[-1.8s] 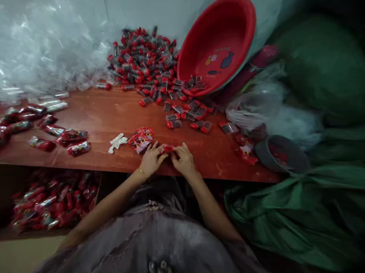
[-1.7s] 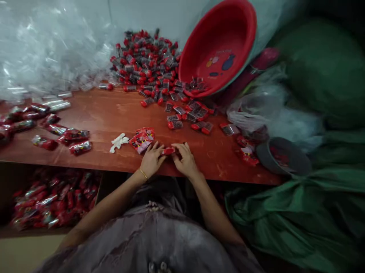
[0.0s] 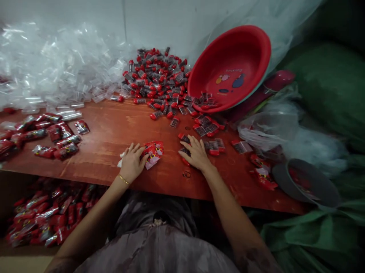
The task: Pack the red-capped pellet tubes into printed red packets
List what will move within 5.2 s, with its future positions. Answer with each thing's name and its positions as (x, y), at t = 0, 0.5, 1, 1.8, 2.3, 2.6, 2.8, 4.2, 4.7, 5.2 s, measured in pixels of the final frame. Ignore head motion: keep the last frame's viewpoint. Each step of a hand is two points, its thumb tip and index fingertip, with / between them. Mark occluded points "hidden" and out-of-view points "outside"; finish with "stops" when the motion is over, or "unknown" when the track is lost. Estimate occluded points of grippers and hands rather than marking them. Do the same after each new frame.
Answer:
red printed packet: hidden hidden hidden (156, 152) (158, 152) (162, 154) (163, 153) (174, 169) stops
red-capped pellet tube: hidden (194, 171) (194, 171) (194, 171) (194, 171) (194, 171) (194, 171) (190, 190) (189, 192) (185, 192)
red-capped pellet tube: (185, 139) (189, 145) stops
left hand: (147, 155)/(145, 148) (129, 156)/(127, 151) (144, 162)/(143, 157) (154, 159)/(155, 155) (156, 157)/(157, 150) (164, 157)/(163, 160) (167, 159)/(163, 159) (175, 166)/(169, 169) (172, 165)/(168, 169) (176, 166)/(169, 170)
right hand: (180, 152)/(180, 143) (167, 161)/(167, 154) (155, 156)/(159, 159) (162, 162)/(162, 157) (161, 155)/(159, 158) (168, 156)/(166, 164) (168, 158)/(167, 165) (194, 192)/(190, 191) (195, 193)/(190, 194) (190, 193)/(186, 193)

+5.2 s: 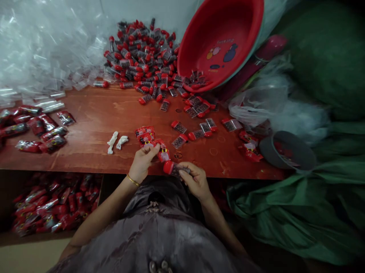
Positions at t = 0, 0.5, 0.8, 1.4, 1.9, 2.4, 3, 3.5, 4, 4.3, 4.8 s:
red printed packet: (161, 150) (166, 149) (163, 150) (167, 154) (164, 146) (156, 146) (148, 144) (69, 131) stops
red-capped pellet tube: (173, 169) (174, 167) (175, 169) (174, 167) (175, 160) (170, 155) hidden hidden hidden hidden hidden
left hand: (163, 146)/(159, 152) (164, 150)/(160, 154) (165, 147)/(159, 155) (166, 151)/(163, 157) (170, 156)/(169, 154) (166, 152)/(167, 154) (159, 148)/(157, 153) (100, 123)/(106, 121) (149, 142)/(150, 141) (144, 141)/(145, 134) unknown
right hand: (179, 170)/(176, 171) (180, 167)/(176, 168) (181, 170)/(177, 171) (181, 167)/(176, 168) (178, 163)/(174, 159) (171, 161)/(167, 158) (156, 154)/(158, 154) (175, 148)/(178, 138) (170, 150)/(168, 145) (149, 144)/(153, 142) (156, 137)/(155, 142)

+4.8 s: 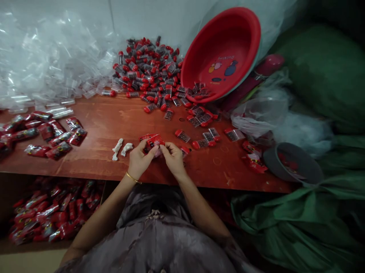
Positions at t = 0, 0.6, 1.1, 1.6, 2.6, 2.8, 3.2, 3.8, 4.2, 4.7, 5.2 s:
red printed packet: (156, 144) (164, 138) (161, 144) (164, 150) (170, 157) (167, 152) (164, 149) (164, 151) (166, 146) stops
red-capped pellet tube: (185, 152) (185, 152) (185, 152) (183, 151) (179, 166) (178, 164) (176, 161) (176, 162) (177, 162) (177, 161) (178, 164)
right hand: (161, 146)/(160, 150) (167, 138)/(167, 148) (167, 146)/(164, 155) (179, 153)/(186, 153) (178, 173)/(178, 156) (178, 171)/(179, 155) (174, 166)/(178, 151) (173, 166)/(173, 158) (172, 163)/(174, 157) stops

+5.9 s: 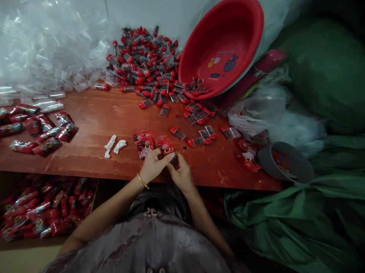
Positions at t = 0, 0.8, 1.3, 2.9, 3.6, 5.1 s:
red printed packet: (165, 146) (174, 159) (170, 155) hidden hidden hidden
red printed packet: hidden hidden hidden (156, 141) (148, 141) (164, 144)
red-capped pellet tube: (178, 133) (178, 133) (178, 133) (178, 133) (177, 133) (170, 159)
left hand: (175, 155)/(174, 155) (171, 162)/(174, 156) (168, 161)/(168, 158) unknown
right hand: (168, 161)/(169, 153) (178, 160)/(174, 160) (180, 153)/(175, 149) (157, 145)/(160, 153) (176, 139)/(178, 134) (172, 158)/(167, 159)

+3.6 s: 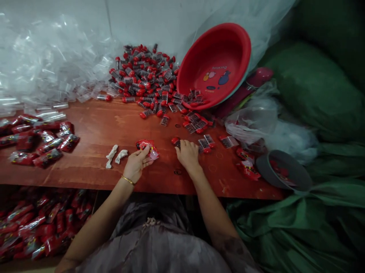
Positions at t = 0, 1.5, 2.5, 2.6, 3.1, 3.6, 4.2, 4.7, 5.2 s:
red printed packet: (150, 151) (166, 154) (161, 158) (161, 159) (160, 159) (161, 161) (157, 155) (160, 152) (156, 153)
red-capped pellet tube: (177, 143) (172, 169) (172, 176) (172, 176) (172, 177) (171, 174) (172, 165) (172, 166) (167, 167)
left hand: (152, 146)/(150, 151) (171, 168)/(168, 167) (164, 155)/(161, 160) (164, 155)/(160, 161) (162, 154)/(159, 163) (166, 161)/(163, 162) (167, 164)/(165, 162) (166, 163)/(166, 167) (162, 158)/(163, 166)
right hand: (177, 148)/(179, 143) (174, 168)/(170, 169) (174, 183)/(169, 173) (173, 183)/(168, 173) (173, 184)/(170, 176) (172, 179)/(169, 169) (174, 169)/(172, 170) (173, 170)/(170, 173) (169, 170)/(166, 176)

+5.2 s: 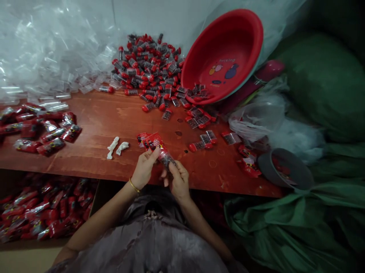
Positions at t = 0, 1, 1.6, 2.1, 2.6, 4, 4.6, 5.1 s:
red printed packet: (157, 145) (166, 142) (160, 148) (129, 137) hidden hidden hidden hidden
red-capped pellet tube: (197, 146) (197, 146) (197, 146) (197, 146) (175, 148) (181, 149) (180, 151) (177, 167)
left hand: (162, 150)/(163, 158) (175, 152)/(179, 154) (171, 151)/(171, 151) (130, 134)/(133, 138) unknown
right hand: (169, 162)/(166, 168) (172, 163)/(167, 166) (169, 163)/(165, 168) (180, 146)/(176, 147) (171, 151)/(175, 142) (161, 149)/(159, 157) (188, 152)/(177, 143) (179, 171)/(176, 174)

